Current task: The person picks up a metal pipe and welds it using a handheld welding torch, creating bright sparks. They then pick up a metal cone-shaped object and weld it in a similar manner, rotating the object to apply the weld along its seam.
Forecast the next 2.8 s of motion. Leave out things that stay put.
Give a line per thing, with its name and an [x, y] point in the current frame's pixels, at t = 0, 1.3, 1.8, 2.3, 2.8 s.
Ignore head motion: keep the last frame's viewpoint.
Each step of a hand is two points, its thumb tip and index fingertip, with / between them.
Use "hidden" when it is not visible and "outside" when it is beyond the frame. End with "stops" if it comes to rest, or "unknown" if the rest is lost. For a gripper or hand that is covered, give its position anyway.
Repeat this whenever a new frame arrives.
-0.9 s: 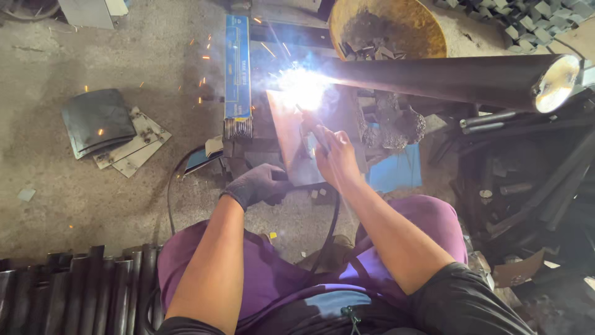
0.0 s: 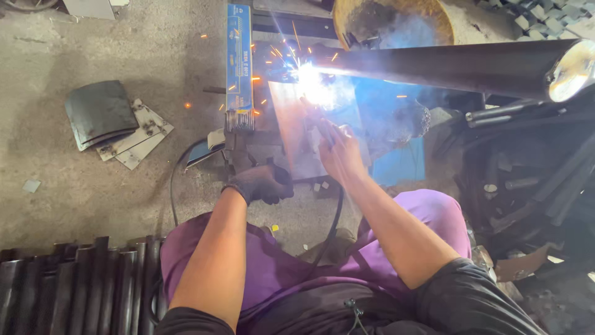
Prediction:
handheld welding torch with black cable: [326, 129] [322, 111] [325, 110] [325, 109] [317, 125]
left hand: [290, 193]/[288, 192] [289, 205]/[283, 205] [289, 204]/[283, 204] [286, 204]/[281, 203] [284, 193]/[268, 191]
right hand: [325, 141]/[323, 122] [332, 131]/[323, 118] [334, 128]/[326, 115] [335, 126]/[328, 115] [332, 137]/[329, 121]

